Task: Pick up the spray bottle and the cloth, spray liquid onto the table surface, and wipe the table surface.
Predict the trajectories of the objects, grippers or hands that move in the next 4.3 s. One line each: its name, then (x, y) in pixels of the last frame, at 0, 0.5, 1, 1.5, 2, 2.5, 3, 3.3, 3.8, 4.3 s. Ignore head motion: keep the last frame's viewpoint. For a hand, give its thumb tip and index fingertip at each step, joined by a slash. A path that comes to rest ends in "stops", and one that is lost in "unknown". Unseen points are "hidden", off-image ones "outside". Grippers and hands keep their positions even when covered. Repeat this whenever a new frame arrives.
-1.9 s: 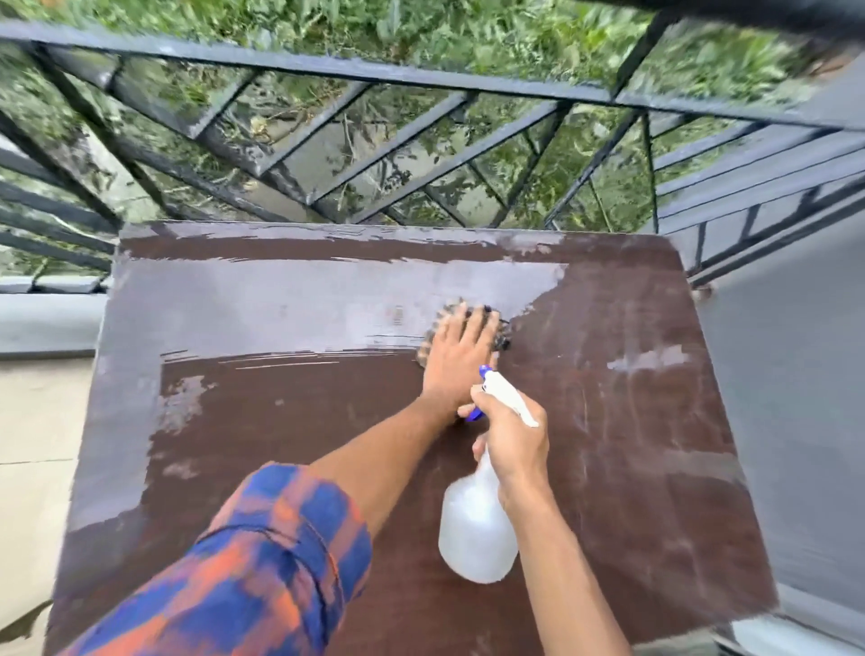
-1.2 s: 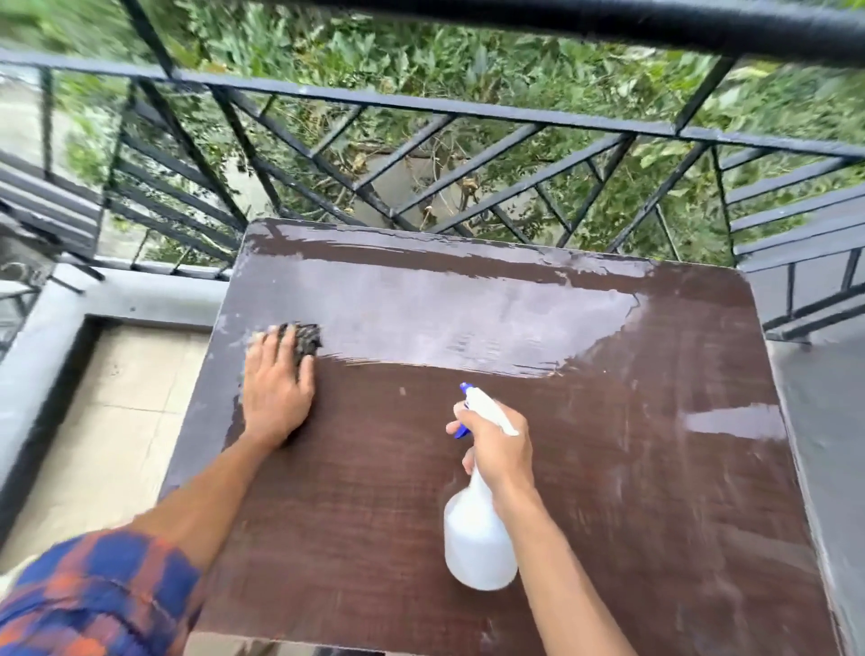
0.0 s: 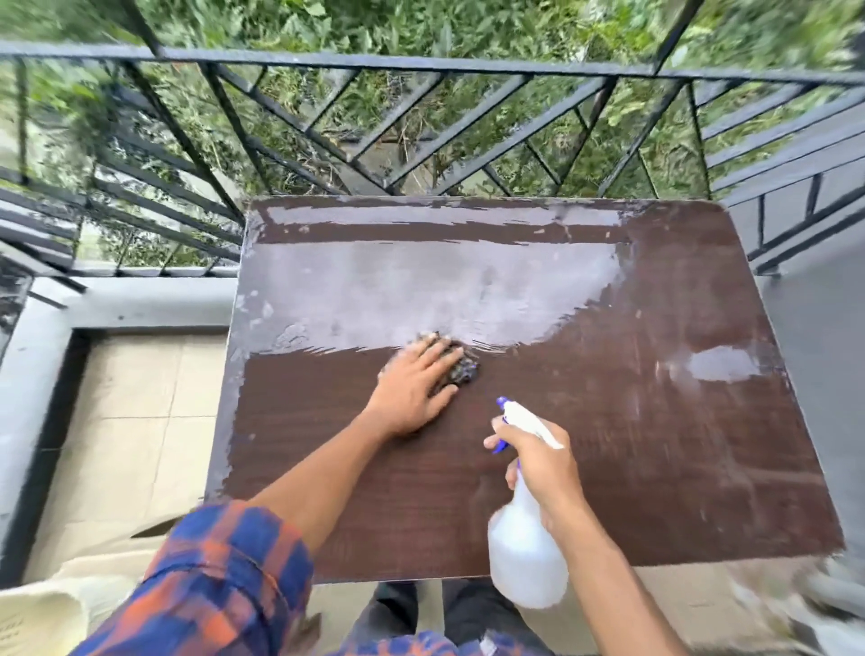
white spray bottle with blue nozzle: (526, 523) (435, 553) (442, 584) (564, 595) (645, 628) (555, 644) outside outside outside outside
checkered cloth: (439, 361) (246, 381) (269, 466) (449, 427) (524, 476) (319, 501) (251, 538) (405, 538) (483, 545) (507, 541)
left hand: (453, 387)/(455, 352) (264, 392)/(244, 363) (309, 464)/(280, 438) (483, 450)/(469, 405) (551, 521)/(554, 472) (344, 524)/(326, 481) (289, 545)/(246, 527) (454, 562)/(414, 513) (488, 588)/(488, 519) (524, 576)/(508, 519)
right hand: (499, 425)/(494, 429) (402, 448)/(400, 445) (404, 476)/(403, 475) (528, 486)/(522, 489) (594, 521)/(587, 527) (488, 550)/(483, 553) (459, 574)/(454, 569) (520, 557)/(511, 549) (610, 573)/(605, 558) (629, 572)/(621, 566)

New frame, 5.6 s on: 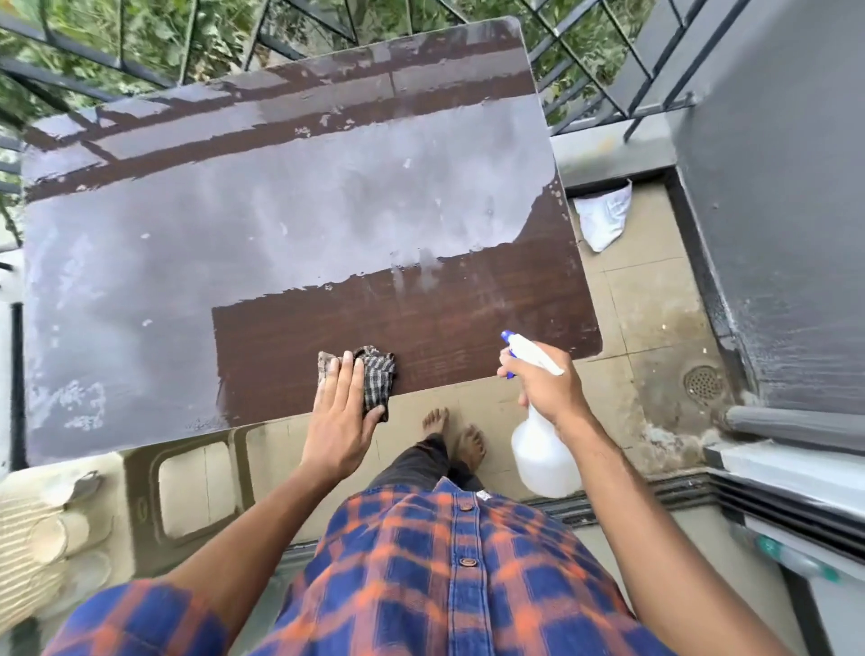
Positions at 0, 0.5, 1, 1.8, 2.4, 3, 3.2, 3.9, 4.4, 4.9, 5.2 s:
white spray bottle with blue nozzle: (542, 430) (599, 477) (579, 450) (651, 380) (668, 327) (668, 338) (654, 346) (615, 363) (622, 372) (515, 373) (461, 356)
checkered cloth: (359, 379) (557, 343) (516, 350) (597, 329) (574, 235) (541, 268) (462, 250) (430, 303) (441, 291) (278, 335) (267, 322)
left hand: (380, 404)/(356, 363) (555, 380)/(563, 329) (513, 385)/(517, 336) (608, 361)/(600, 320) (583, 252)/(567, 224) (581, 278)/(582, 249) (503, 248)/(499, 220) (480, 290)/(458, 261) (480, 300)/(476, 269) (317, 338)/(291, 317) (304, 311)/(279, 293)
right hand: (506, 367)/(502, 366) (598, 395)/(600, 387) (585, 375)/(580, 373) (632, 312)/(632, 320) (640, 265)/(637, 267) (638, 282)/(637, 275) (623, 288)/(621, 283) (583, 308)/(582, 300) (593, 311)/(590, 304) (467, 326)/(461, 324) (409, 310)/(403, 310)

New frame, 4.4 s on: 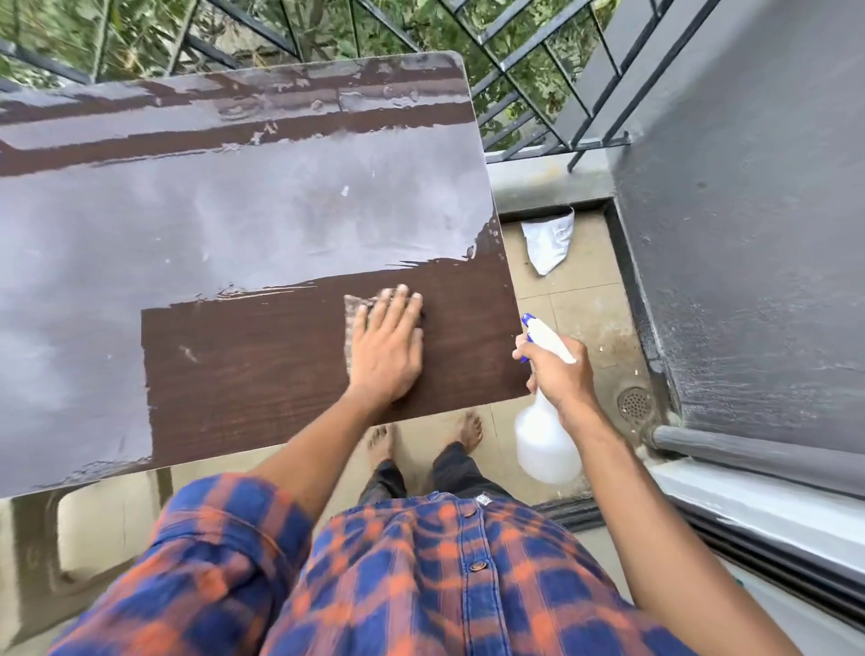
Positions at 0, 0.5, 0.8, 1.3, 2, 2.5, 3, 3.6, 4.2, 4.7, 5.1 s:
white spray bottle with blue nozzle: (546, 417) (442, 420) (386, 404) (409, 376) (553, 322) (537, 279) (427, 273) (315, 273) (342, 247) (449, 246) (483, 220)
checkered cloth: (374, 325) (193, 370) (179, 355) (263, 256) (458, 238) (468, 178) (316, 178) (154, 198) (242, 144) (415, 137) (453, 99)
left hand: (414, 336)/(412, 302) (238, 373)/(208, 349) (223, 343)/(196, 322) (302, 254)/(286, 227) (492, 249)/(486, 217) (497, 189)/(495, 164) (345, 192)/(341, 166) (191, 196)/(174, 174) (276, 145)/(264, 121) (445, 150)/(445, 127) (483, 113)/(482, 93)
right hand: (521, 354)/(518, 348) (396, 368)/(389, 367) (334, 353)/(327, 354) (369, 319)/(365, 319) (522, 270)/(524, 262) (503, 225)/(500, 220) (393, 228)/(386, 224) (273, 224)/(269, 228) (315, 195)/(306, 192) (432, 181)/(428, 183) (466, 152)/(464, 156)

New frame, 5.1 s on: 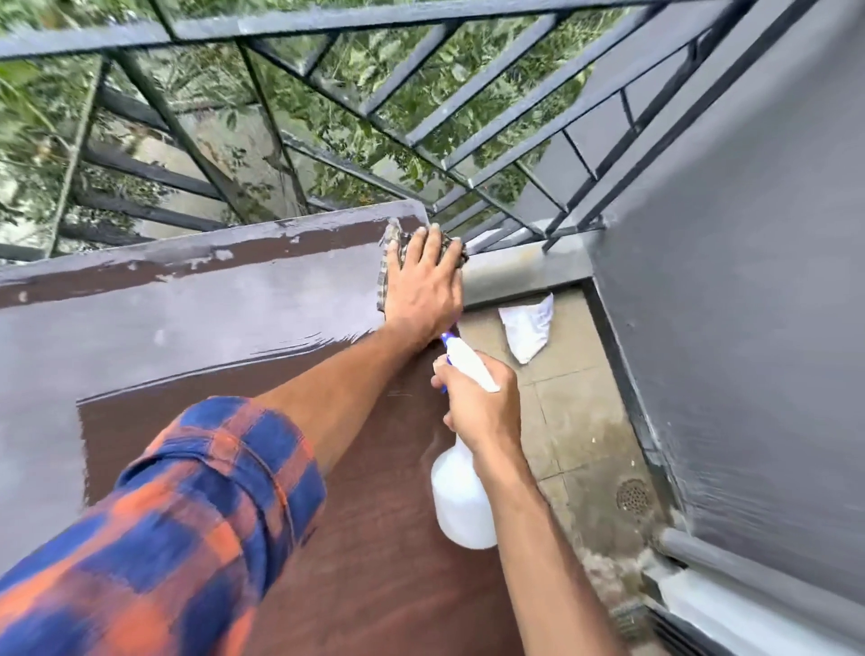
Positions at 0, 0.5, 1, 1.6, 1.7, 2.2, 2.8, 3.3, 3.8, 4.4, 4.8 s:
white spray bottle with blue nozzle: (466, 463) (456, 461) (340, 482) (216, 526) (221, 532) (323, 535) (296, 589) outside outside outside outside
checkered cloth: (418, 258) (395, 223) (175, 253) outside outside (349, 307) (259, 341) outside (287, 438) (438, 481) (164, 552)
left hand: (454, 277)/(452, 248) (428, 227)/(425, 199) (206, 258)/(201, 228) outside (3, 330)/outside (385, 337)/(395, 297) (285, 375)/(302, 336) outside (344, 450)/(326, 404) (474, 546)/(491, 501) (213, 567)/(194, 519)
right hand: (438, 368)/(436, 363) (426, 374)/(434, 386) (303, 399)/(299, 400) (179, 445)/(166, 454) (187, 449)/(174, 459) (303, 430)/(300, 435) (278, 482)/(265, 484) (132, 561)/(113, 583) (326, 574)/(312, 585) (490, 587)/(491, 599) (385, 632)/(381, 654)

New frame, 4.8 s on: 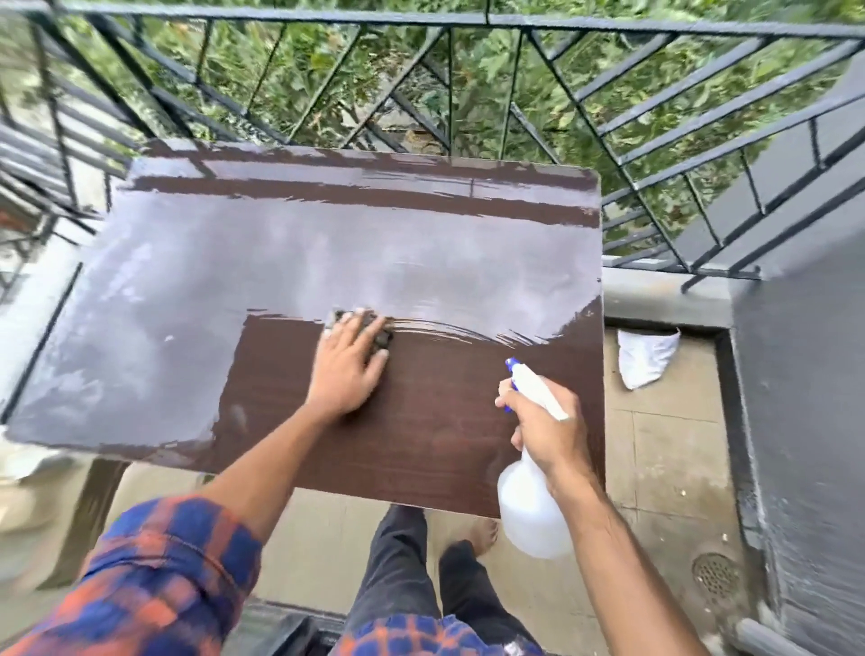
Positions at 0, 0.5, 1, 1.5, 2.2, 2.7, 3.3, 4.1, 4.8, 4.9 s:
white spray bottle with blue nozzle: (534, 477) (526, 520) (638, 654) (569, 631) (376, 562) (403, 478) (382, 364) (375, 303) (549, 339) (572, 357)
checkered cloth: (358, 331) (327, 417) (585, 460) (495, 481) (220, 441) (275, 384) (303, 250) (329, 172) (534, 190) (569, 203)
left hand: (382, 353)/(378, 323) (374, 416)/(349, 391) (618, 512)/(624, 482) (502, 536)/(532, 510) (251, 455)/(245, 424) (313, 387)/(307, 359) (334, 251)/(328, 233) (361, 169)/(356, 152) (567, 198)/(566, 180) (600, 218)/(602, 200)
right hand: (503, 400)/(502, 400) (490, 438)/(487, 442) (635, 547)/(637, 546) (566, 522)/(563, 520) (333, 481)/(329, 484) (350, 421)/(348, 423) (351, 310)/(356, 322) (351, 251)/(353, 259) (532, 273)/(530, 284) (559, 288)/(557, 298)

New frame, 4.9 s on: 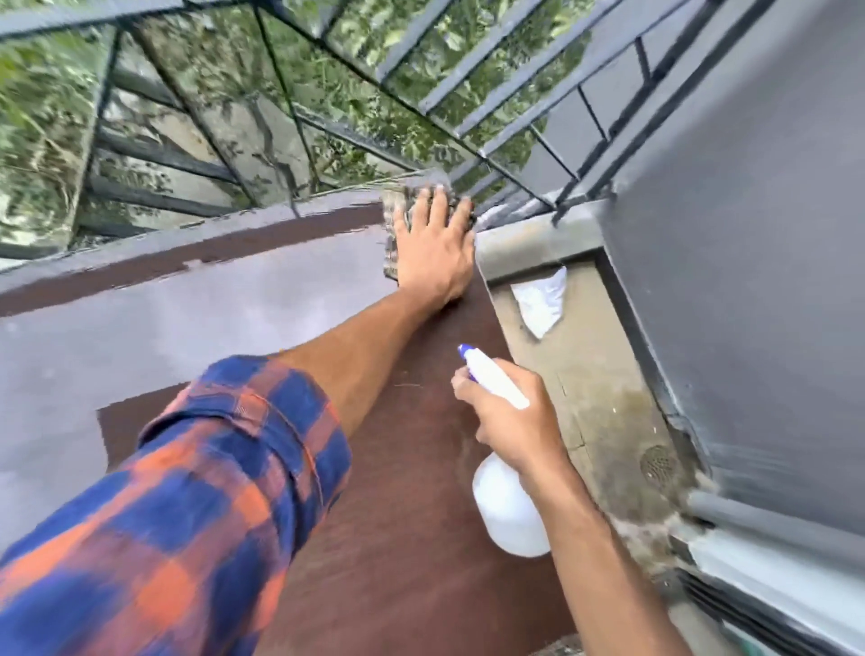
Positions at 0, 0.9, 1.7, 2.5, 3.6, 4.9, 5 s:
white spray bottle with blue nozzle: (510, 472) (475, 544) (570, 587) outside outside outside outside
checkered cloth: (423, 223) (102, 399) (467, 398) (26, 653) (540, 523) outside outside
left hand: (466, 234)/(459, 206) (148, 397)/(115, 375) (514, 449)/(512, 400) (90, 641)/(54, 611) (597, 597)/(585, 529) outside outside
right hand: (459, 378)/(460, 386) (399, 461)/(406, 466) (517, 480)/(514, 485) outside (622, 634)/(622, 634) outside outside

